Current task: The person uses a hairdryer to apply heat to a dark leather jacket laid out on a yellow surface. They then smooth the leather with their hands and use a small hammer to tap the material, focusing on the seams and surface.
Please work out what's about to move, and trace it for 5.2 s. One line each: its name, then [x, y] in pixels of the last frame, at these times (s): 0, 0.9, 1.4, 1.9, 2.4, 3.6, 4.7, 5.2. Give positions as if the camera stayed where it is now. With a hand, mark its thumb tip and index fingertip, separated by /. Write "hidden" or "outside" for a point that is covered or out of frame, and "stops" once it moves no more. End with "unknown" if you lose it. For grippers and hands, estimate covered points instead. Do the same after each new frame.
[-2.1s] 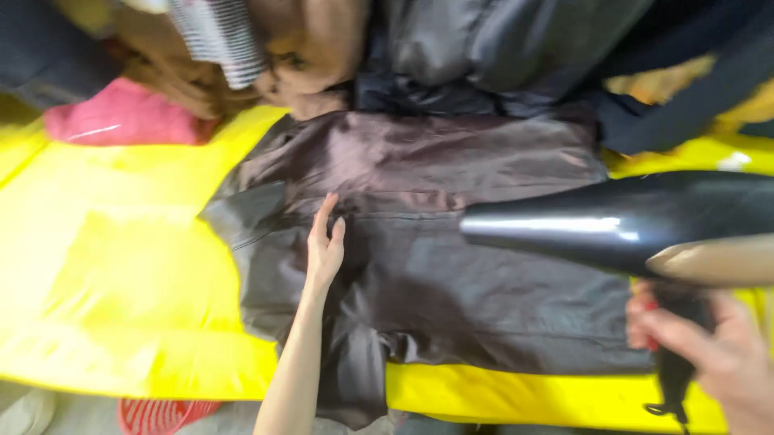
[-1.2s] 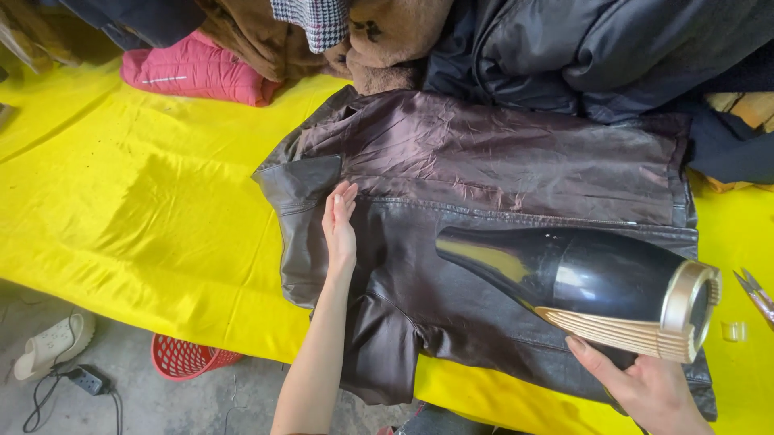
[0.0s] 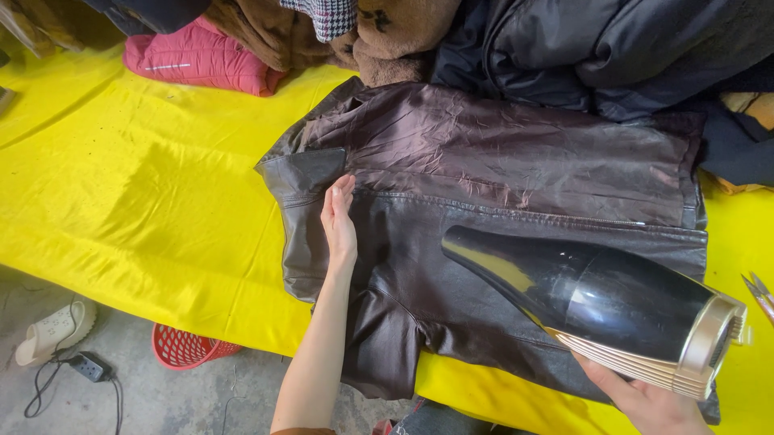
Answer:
black and gold hairdryer: [620, 309] [689, 335] [716, 344] [709, 347] [698, 288] [680, 268] [672, 290] [673, 293]
dark brown leather jacket: [472, 216] [472, 216] [472, 216] [472, 216] [461, 234] [449, 237] [482, 219] [482, 216]
left hand: [339, 187]/[349, 177] [335, 189]/[349, 175] [336, 190]/[350, 176] [366, 196]/[369, 179] [384, 207]/[381, 194] [370, 202]/[369, 203] [380, 187]/[381, 183] [385, 191]/[388, 191]

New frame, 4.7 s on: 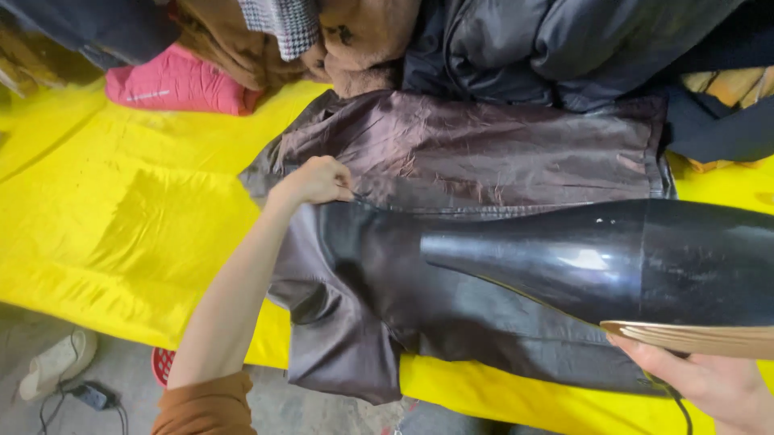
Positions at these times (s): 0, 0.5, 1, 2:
left hand: [355, 200]/[356, 197] [359, 204]/[363, 203] [341, 190]/[347, 194] [365, 188]/[365, 193]
right hand: [638, 340]/[617, 329] [632, 340]/[617, 325] [664, 338]/[631, 334] [660, 327]/[621, 326]

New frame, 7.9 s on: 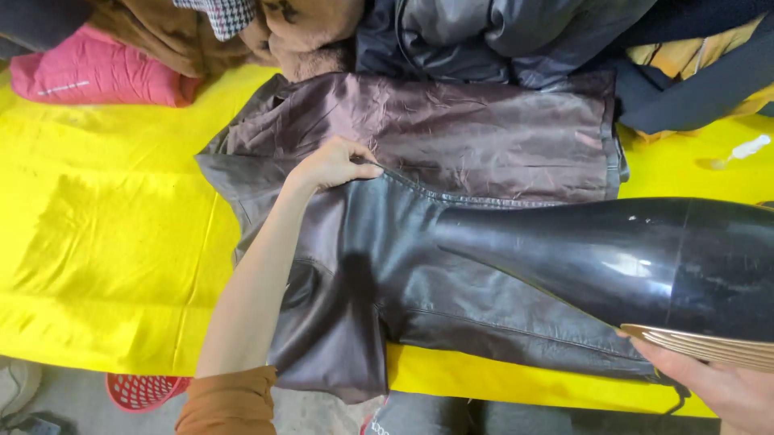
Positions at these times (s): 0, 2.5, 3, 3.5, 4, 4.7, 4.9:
dark brown leather jacket: [417, 224] [423, 216] [430, 224] [441, 226] [434, 232] [437, 229] [440, 229]
left hand: [378, 173]/[376, 171] [382, 189]/[361, 189] [374, 187]/[372, 188] [367, 189]/[370, 186] [337, 218]/[323, 213] [354, 184]/[354, 181] [356, 188]/[356, 183]

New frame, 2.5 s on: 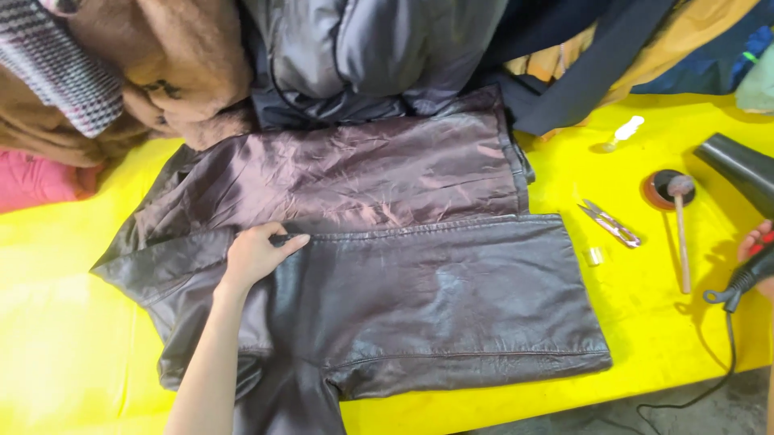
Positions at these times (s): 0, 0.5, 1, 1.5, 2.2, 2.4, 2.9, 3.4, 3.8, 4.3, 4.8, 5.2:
dark brown leather jacket: [357, 254] [364, 261] [367, 266] [361, 274] [368, 267] [372, 266] [371, 265] [370, 266] [370, 273] [374, 271] [368, 268] [367, 270]
left hand: [307, 239]/[288, 242] [297, 240]/[298, 240] [283, 248]/[287, 243] [260, 283]/[245, 281] [278, 240]/[278, 237] [282, 243]/[282, 238] [275, 241]/[279, 242] [277, 240]/[280, 243] [273, 235]/[276, 241] [278, 239]/[279, 250] [276, 236]/[276, 246] [275, 245]/[274, 249]

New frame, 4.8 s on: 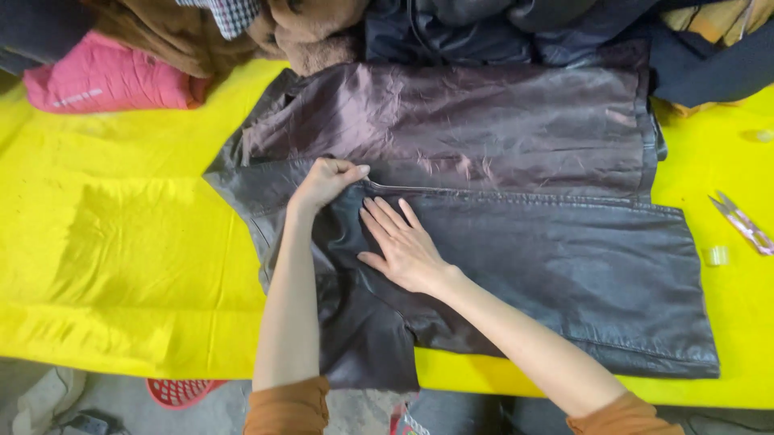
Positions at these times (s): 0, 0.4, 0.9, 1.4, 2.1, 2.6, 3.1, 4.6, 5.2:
left hand: [367, 174]/[364, 184] [368, 181]/[366, 185] [376, 172]/[367, 173] [384, 192]/[373, 183] [384, 182]/[371, 189] [381, 178]/[369, 187] stops
right hand: [359, 253]/[362, 210] [454, 197]/[467, 196] [462, 187]/[477, 167] [416, 207]/[421, 168] [421, 180]/[420, 157] [402, 240]/[387, 237] [391, 248]/[369, 241] [417, 200]/[416, 174] [377, 296]/[345, 268]

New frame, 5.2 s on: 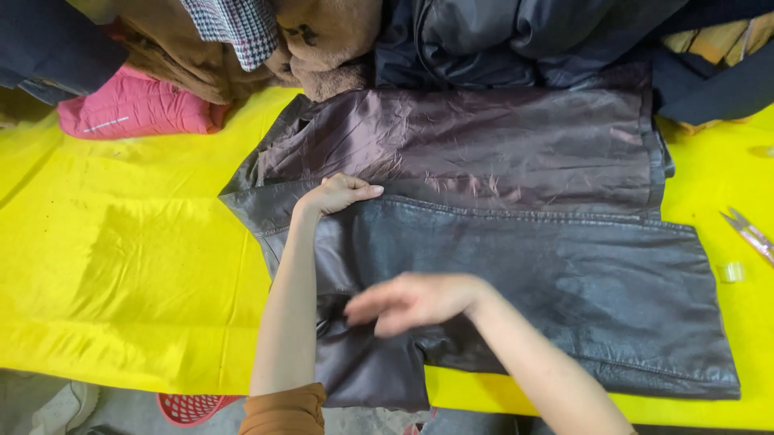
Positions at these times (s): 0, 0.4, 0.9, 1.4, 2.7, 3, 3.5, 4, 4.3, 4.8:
left hand: [382, 190]/[374, 200] [380, 182]/[373, 191] [381, 201]/[380, 198] [379, 197]/[377, 198] [377, 194]/[374, 198] [377, 197]/[376, 198] [377, 197]/[375, 197] [335, 207]/[336, 199] [315, 212]/[300, 209] [397, 260]/[368, 223]
right hand: [382, 309]/[351, 281] [393, 270]/[382, 248] [395, 292]/[380, 277] [379, 300]/[358, 285] [377, 287]/[363, 280] [479, 200]/[491, 175] [486, 206]/[485, 189] [539, 221]/[551, 197] [570, 210]/[586, 204] [528, 235]/[541, 203]

